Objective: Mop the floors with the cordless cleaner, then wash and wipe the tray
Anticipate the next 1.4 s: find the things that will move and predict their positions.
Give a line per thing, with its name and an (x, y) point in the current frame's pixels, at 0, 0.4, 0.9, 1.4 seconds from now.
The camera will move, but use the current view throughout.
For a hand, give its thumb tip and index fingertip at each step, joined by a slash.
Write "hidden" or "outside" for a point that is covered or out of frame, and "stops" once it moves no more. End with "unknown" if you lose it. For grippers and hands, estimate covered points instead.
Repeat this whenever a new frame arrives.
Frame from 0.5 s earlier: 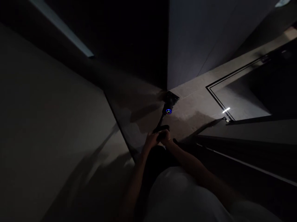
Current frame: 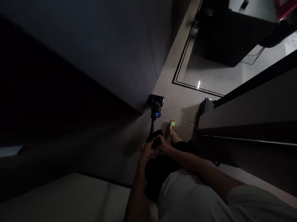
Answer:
black cordless floor cleaner: (156, 115) (134, 179) outside outside
left hand: (154, 150)/(156, 141) (138, 221)/(140, 205) outside outside

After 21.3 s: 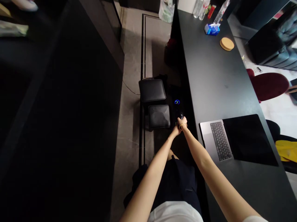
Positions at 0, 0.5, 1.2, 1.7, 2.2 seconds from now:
black cordless floor cleaner: (177, 105) (179, 112) (186, 180) outside outside
left hand: (184, 124)/(183, 122) (192, 144)/(191, 141) outside outside unknown
right hand: (178, 118)/(179, 117) (185, 133)/(186, 134) outside outside outside/(146, 220)

